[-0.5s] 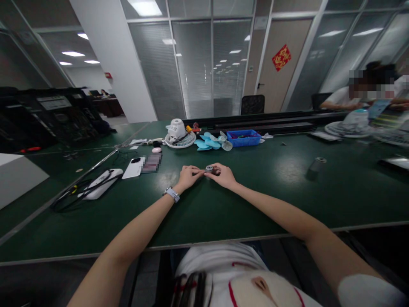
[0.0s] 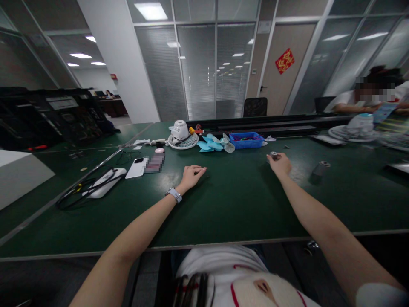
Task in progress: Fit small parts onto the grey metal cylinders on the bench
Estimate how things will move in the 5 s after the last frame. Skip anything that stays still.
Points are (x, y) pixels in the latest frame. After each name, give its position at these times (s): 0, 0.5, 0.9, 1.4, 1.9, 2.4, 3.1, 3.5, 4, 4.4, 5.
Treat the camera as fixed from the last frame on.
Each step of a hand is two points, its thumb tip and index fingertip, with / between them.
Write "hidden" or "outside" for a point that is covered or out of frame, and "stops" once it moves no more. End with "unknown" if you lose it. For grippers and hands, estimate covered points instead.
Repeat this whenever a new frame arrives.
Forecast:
grey metal cylinder: (274, 158) (273, 158) (273, 158) (273, 158) (273, 158) (273, 158) (275, 155) (276, 157) (275, 157) (276, 157) (215, 166)
left hand: (204, 169)/(206, 171) (189, 165)/(195, 163) (189, 167)/(194, 171) (190, 168)/(195, 171) (191, 168)/(196, 172) (191, 168)/(196, 172) (191, 168)/(196, 172) (191, 168)/(196, 172) (192, 168)/(196, 172) (192, 168)/(197, 172) (206, 167)/(207, 162)
right hand: (268, 155)/(274, 154) (236, 161)/(238, 150) (209, 182)/(201, 181) (264, 150)/(257, 147) (277, 152)/(271, 151) (276, 152)/(270, 151) (270, 156)/(276, 148) (269, 158)/(276, 154) (268, 158)/(276, 155) (269, 158)/(275, 157) (210, 170)/(212, 167)

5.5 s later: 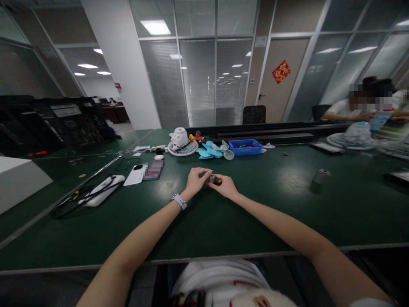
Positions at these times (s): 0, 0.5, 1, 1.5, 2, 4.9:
grey metal cylinder: (212, 179) (234, 166) (276, 165) (273, 165) (273, 165) (265, 162)
left hand: (210, 172)/(212, 172) (205, 183)/(205, 181) (194, 171)/(198, 174) stops
right hand: (208, 184)/(208, 179) (229, 169)/(232, 167) (269, 165)/(281, 161) (204, 185)/(201, 183) (270, 157)/(269, 156) (257, 163)/(262, 161)

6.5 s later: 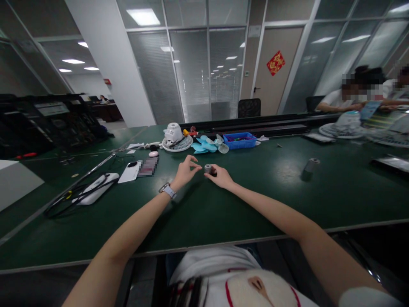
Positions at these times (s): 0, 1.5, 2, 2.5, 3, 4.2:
grey metal cylinder: (208, 170) (270, 157) (270, 157) (270, 157) (274, 155) (274, 157)
left hand: (202, 168)/(198, 162) (185, 168)/(185, 166) (186, 168)/(186, 167) (187, 169)/(187, 167) (186, 169)/(187, 167) (183, 169)/(184, 167)
right hand: (205, 175)/(207, 168) (210, 173)/(206, 165) (222, 166)/(217, 165) (274, 151)/(274, 149) (270, 153)/(272, 151) (269, 157)/(272, 155)

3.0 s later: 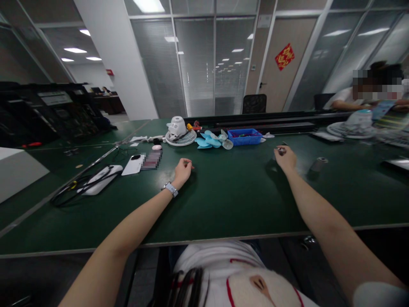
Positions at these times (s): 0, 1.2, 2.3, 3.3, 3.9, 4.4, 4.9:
grey metal cylinder: (281, 152) (280, 154) (214, 167) (279, 154) (274, 155) stops
left hand: (190, 163)/(190, 162) (186, 163)/(188, 161) (212, 162)/(214, 162) (190, 162)/(194, 160) stops
right hand: (276, 151)/(277, 148) (274, 155)/(277, 152) (210, 173)/(211, 164) (273, 154)/(282, 150) (202, 174)/(202, 169) (269, 143)/(270, 143) (277, 147)/(277, 148)

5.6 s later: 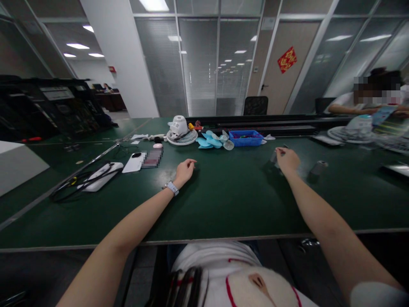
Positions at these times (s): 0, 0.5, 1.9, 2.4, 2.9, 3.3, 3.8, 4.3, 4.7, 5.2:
grey metal cylinder: (274, 158) (274, 158) (278, 155) (277, 156) (277, 155) (236, 156) (219, 169) (218, 168) (214, 167) (225, 162)
left hand: (192, 163)/(196, 162) (193, 163)/(196, 162) (193, 163)/(197, 163) (193, 164)/(197, 163) (193, 163)/(197, 163) (194, 163)/(198, 162) (214, 171)/(220, 165) (215, 166)/(221, 163) (206, 170)/(210, 168) (200, 166)/(202, 162)
right hand: (278, 150)/(278, 149) (278, 150)/(276, 149) (271, 154)/(276, 151) (270, 156)/(279, 152) (270, 156)/(278, 155) (232, 159)/(236, 154) (213, 173)/(213, 165) (212, 173)/(213, 167) (211, 173)/(213, 166) (222, 166)/(225, 159)

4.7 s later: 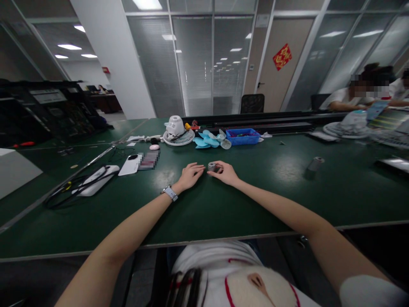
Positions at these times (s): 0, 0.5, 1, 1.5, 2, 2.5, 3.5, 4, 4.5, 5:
grey metal cylinder: (212, 167) (223, 162) (276, 153) stops
left hand: (203, 170)/(208, 168) (197, 167)/(199, 162) (188, 166)/(190, 163) (188, 166)/(189, 163) (188, 167)/(190, 163) (189, 167)/(190, 164) (189, 167)/(191, 165) (189, 167)/(189, 161) (187, 168)/(183, 157) (187, 168)/(183, 157)
right hand: (208, 173)/(210, 165) (219, 165)/(222, 158) (269, 153)/(276, 150) (228, 159)/(229, 148) (203, 179)/(198, 173) (258, 146)/(257, 145) (273, 150)/(274, 146) (268, 156)/(274, 149) stops

